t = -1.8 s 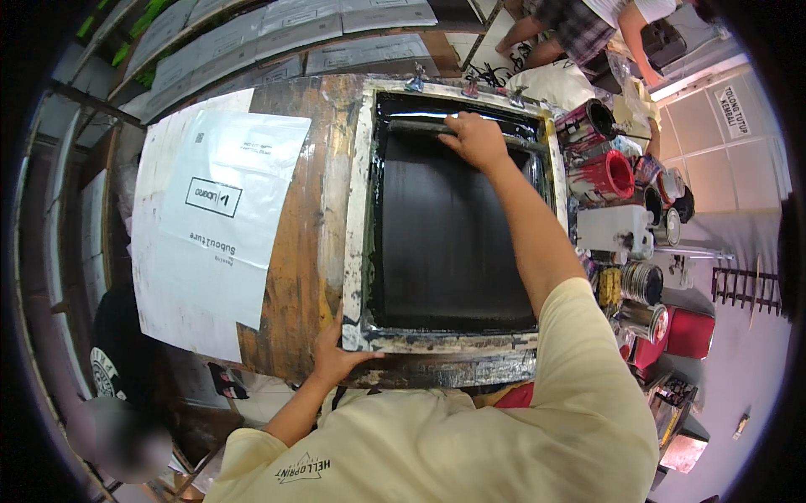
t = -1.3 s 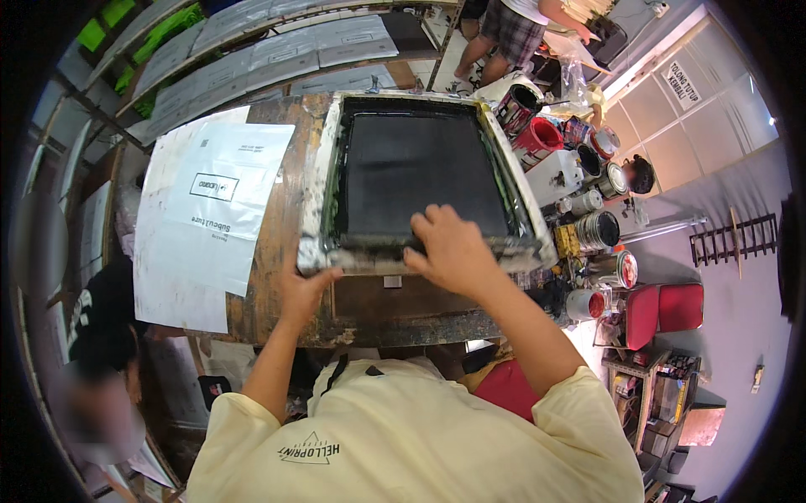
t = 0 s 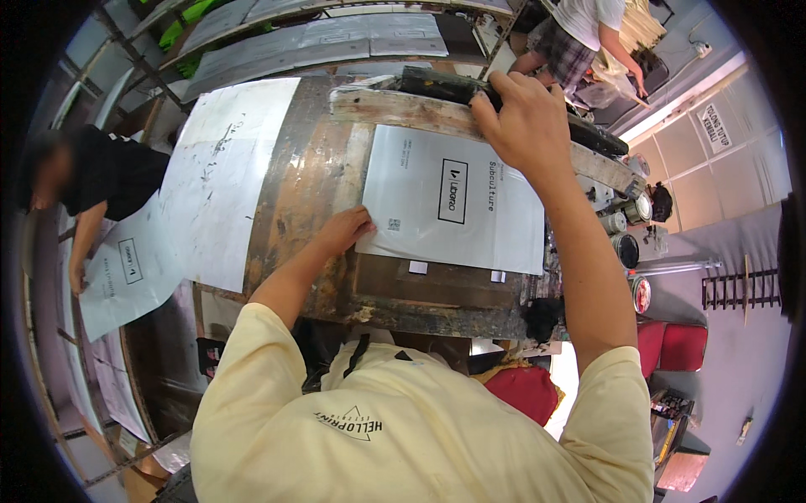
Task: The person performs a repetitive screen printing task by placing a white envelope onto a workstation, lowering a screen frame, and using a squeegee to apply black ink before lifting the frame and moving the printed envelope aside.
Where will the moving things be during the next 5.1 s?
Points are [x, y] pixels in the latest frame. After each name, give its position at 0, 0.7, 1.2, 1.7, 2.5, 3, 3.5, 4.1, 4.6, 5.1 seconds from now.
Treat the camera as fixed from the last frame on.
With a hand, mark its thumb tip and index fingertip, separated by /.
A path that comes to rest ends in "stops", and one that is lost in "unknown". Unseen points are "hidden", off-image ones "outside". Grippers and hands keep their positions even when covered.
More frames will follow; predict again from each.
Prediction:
black squeegee: [510, 103] [498, 65] [485, 44] [473, 216] [455, 135] [456, 172] [492, 158] [495, 47] [508, 71] [485, 55]
wooden screen printing frame: [485, 123] [454, 83] [426, 67] [459, 163] [448, 188] [447, 186] [479, 153] [445, 72] [472, 95] [432, 83]
white plastic envelope: [453, 199] [398, 216] [300, 195] [282, 170] stops
white plastic envelope: hidden [445, 228] [445, 228] [445, 228] [445, 228] [445, 228] [445, 228] [450, 195] [425, 196] [312, 187]
left hand: [373, 225]/[366, 224] [291, 195]/[293, 185] [238, 134]/[242, 121] [380, 240]/[350, 194] [373, 296]/[347, 248] [373, 287]/[348, 243] [370, 200]/[353, 169] [371, 234]/[365, 232] [313, 192]/[317, 188] [265, 134]/[271, 120]
right hand: [476, 93]/[493, 81] [497, 64]/[507, 50] [506, 43]/[522, 32] [449, 218]/[457, 193] [436, 142]/[441, 131] [435, 178]/[441, 165] [457, 165]/[478, 151] [501, 48]/[510, 38] [476, 65]/[499, 63] [502, 58]/[512, 36]

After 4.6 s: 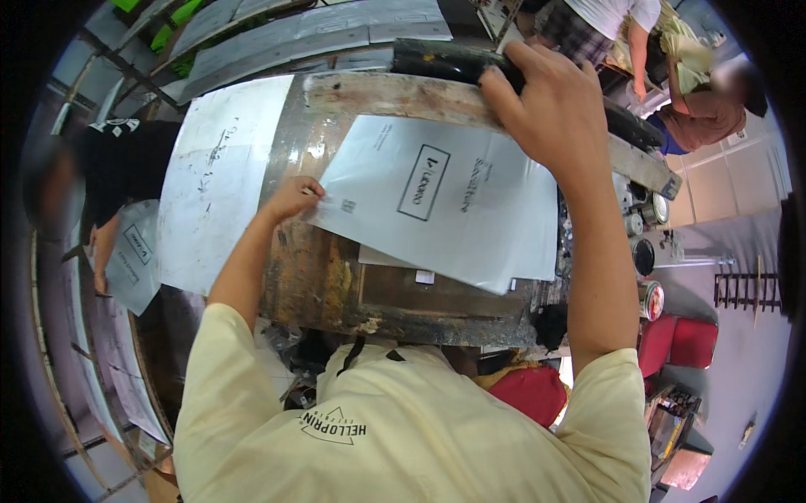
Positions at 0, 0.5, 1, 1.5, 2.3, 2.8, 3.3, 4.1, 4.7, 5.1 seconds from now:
black squeegee: [529, 82] [501, 61] [474, 260] [461, 192] [471, 234] [520, 124] [521, 57] [507, 56] [461, 274] [458, 210]
wooden screen printing frame: [485, 111] [437, 95] [466, 187] [459, 195] [462, 185] [477, 138] [474, 87] [450, 80] [465, 186] [456, 195]
white plastic envelope: [435, 201] [316, 193] [286, 170] [286, 170] [286, 170] [286, 170] [286, 170] [286, 170] hidden hidden
white plastic envelope: [535, 251] [535, 251] hidden hidden hidden [458, 223] [465, 193] [317, 197] [284, 171] [284, 171]
left hand: [317, 200]/[320, 195] [263, 140]/[268, 124] [384, 277]/[360, 237] [380, 306]/[354, 259] [382, 290]/[351, 243] [375, 247]/[369, 235] [393, 216]/[384, 216] [258, 124]/[263, 111] [388, 286]/[364, 247] [381, 303]/[356, 261]
right hand: [490, 75]/[517, 69] [522, 67]/[533, 37] [448, 266]/[455, 245] [440, 201]/[442, 179] [441, 235]/[455, 219] [479, 119]/[504, 103] [497, 52]/[523, 64] [508, 62]/[528, 44] [439, 286]/[445, 270] [440, 222]/[441, 199]

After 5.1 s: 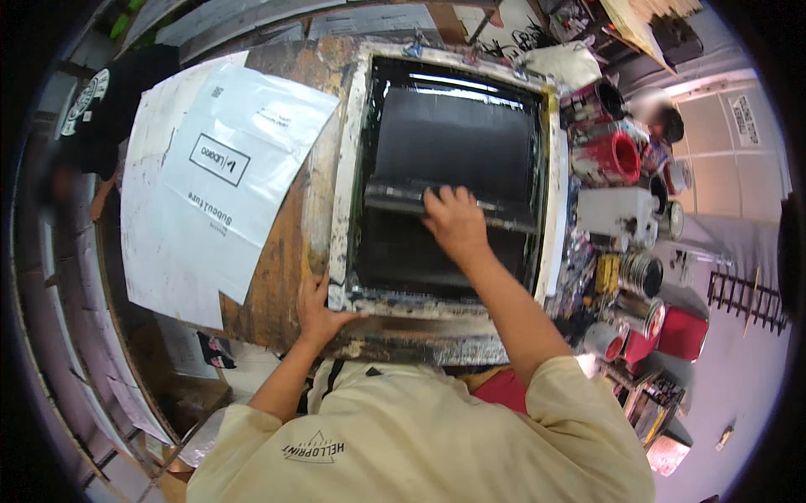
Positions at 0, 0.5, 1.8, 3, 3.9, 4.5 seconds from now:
black squeegee: [450, 207] [469, 95] [622, 100] [620, 133] [625, 101] [594, 189]
wooden screen printing frame: [447, 186] [456, 184] [524, 140] [555, 167] [557, 133] [520, 175]
white plastic envelope: hidden hidden [479, 253] [264, 314] stops
white plastic envelope: hidden hidden [393, 275] [475, 224] [492, 222] [461, 310]
left hand: [363, 314]/[332, 268] [364, 321]/[339, 282] [369, 222]/[361, 217] [436, 189]/[425, 158] [521, 140]/[515, 129] [307, 221]/[273, 154]
right hand: [428, 221]/[429, 195] [442, 104]/[453, 94] [578, 89]/[610, 64] [546, 108]/[592, 103] [563, 80]/[595, 58] [492, 176]/[555, 117]

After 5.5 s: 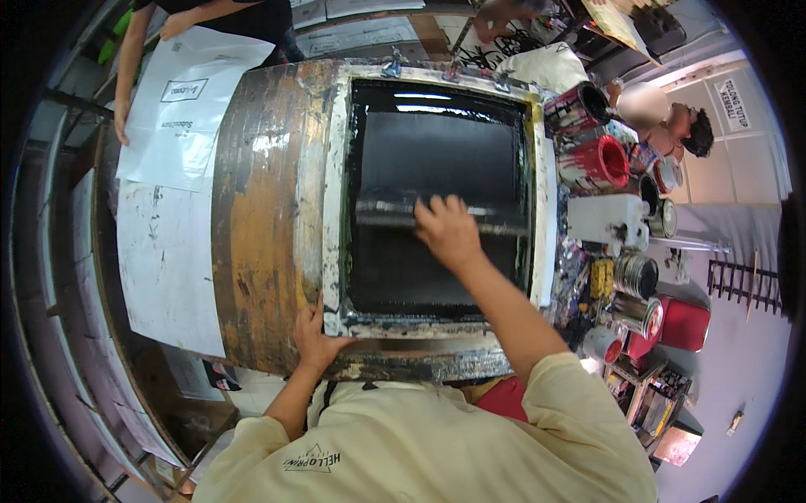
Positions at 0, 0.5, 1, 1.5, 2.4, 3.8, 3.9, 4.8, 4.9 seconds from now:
black squeegee: [441, 218] [454, 121] [475, 312] [568, 155] [559, 136] [462, 306] [451, 311] [448, 108] [450, 131]
wooden screen printing frame: [438, 207] [440, 206] [460, 236] [454, 208] [424, 191] [449, 225] [444, 216] [438, 199] [439, 202]
white plastic envelope: [445, 343] [445, 343] [445, 343] [440, 243] [316, 213] [182, 172] stops
left hand: [356, 338]/[323, 292] [359, 346]/[330, 307] [336, 317]/[302, 281] [348, 290]/[342, 283] [190, 196]/[198, 188] [359, 327]/[321, 283] [361, 325]/[323, 281] [367, 348]/[322, 294] [366, 348]/[321, 294]
right hand: [419, 233]/[418, 205] [429, 127]/[437, 114] [437, 317]/[464, 291] [545, 177]/[579, 127] [562, 163]/[591, 91] [436, 310]/[446, 286] [425, 319]/[433, 300] [422, 117]/[431, 105] [420, 142]/[431, 129]

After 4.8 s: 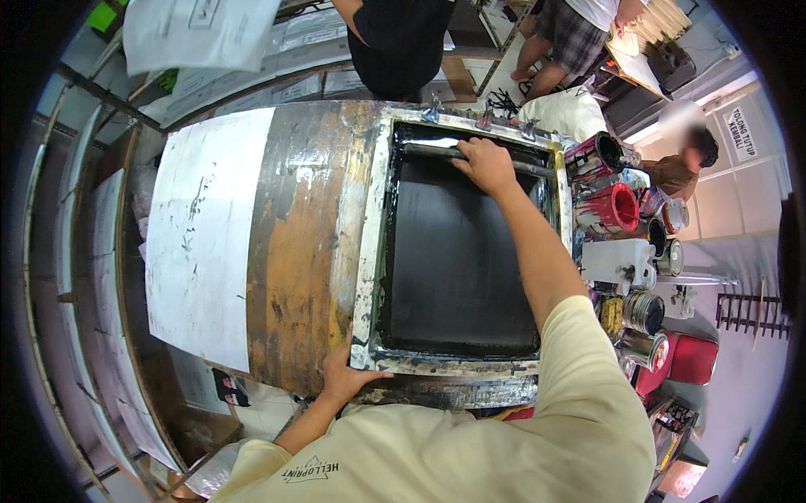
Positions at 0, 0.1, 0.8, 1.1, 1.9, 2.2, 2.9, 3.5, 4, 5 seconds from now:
black squeegee: [476, 157] [477, 180] [566, 293] [582, 224] [583, 256] [591, 223] [566, 272] [465, 351] [555, 299] [623, 296]
wooden screen printing frame: [463, 241] [464, 245] [521, 302] [500, 255] [528, 278] [509, 257] [524, 300] [467, 259] [521, 306] [533, 284]
white plastic envelope: [466, 313] [466, 313] [466, 313] [464, 275] [436, 270] [332, 265] [245, 330] [245, 330] [245, 330] hidden
white plastic envelope: hidden hidden hidden hidden [483, 342] [483, 342] [483, 342] [483, 342] [483, 342] [468, 295]
left hand: [389, 376]/[351, 323] [389, 375]/[350, 323] [370, 313]/[356, 287] [370, 322]/[365, 312] [322, 261]/[323, 255] [230, 211]/[234, 203] [389, 305]/[369, 269] [382, 361]/[355, 321] [458, 357]/[432, 302] [493, 374]/[492, 327]
right hand: [452, 165]/[461, 154] [450, 188]/[461, 176] [508, 294]/[540, 260] [552, 237]/[580, 189] [521, 251]/[555, 214] [550, 227]/[579, 192] [504, 271]/[547, 217] [439, 366]/[444, 346] [501, 302]/[532, 259] [543, 265]/[579, 235]

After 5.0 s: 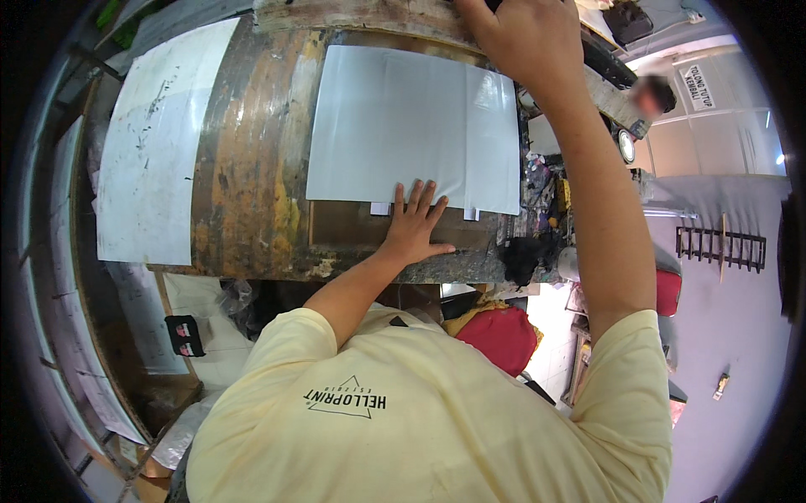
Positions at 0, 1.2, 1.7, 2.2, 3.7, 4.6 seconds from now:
black squeegee: [548, 28] [415, 175] [423, 46] [418, 181] [415, 106] [432, 176]
wooden screen printing frame: [466, 25] [409, 121] [406, 114] [412, 109] [408, 121] [415, 99]
left hand: [452, 249]/[444, 196] [333, 238]/[297, 193] [340, 242]/[299, 190] [333, 215]/[303, 179] [333, 243]/[301, 189] [327, 207]/[297, 167]
right hand: outside [389, 190]/[390, 164] [402, 47]/[408, 39] [387, 179]/[401, 160] [396, 118]/[394, 93] [395, 180]/[409, 157]

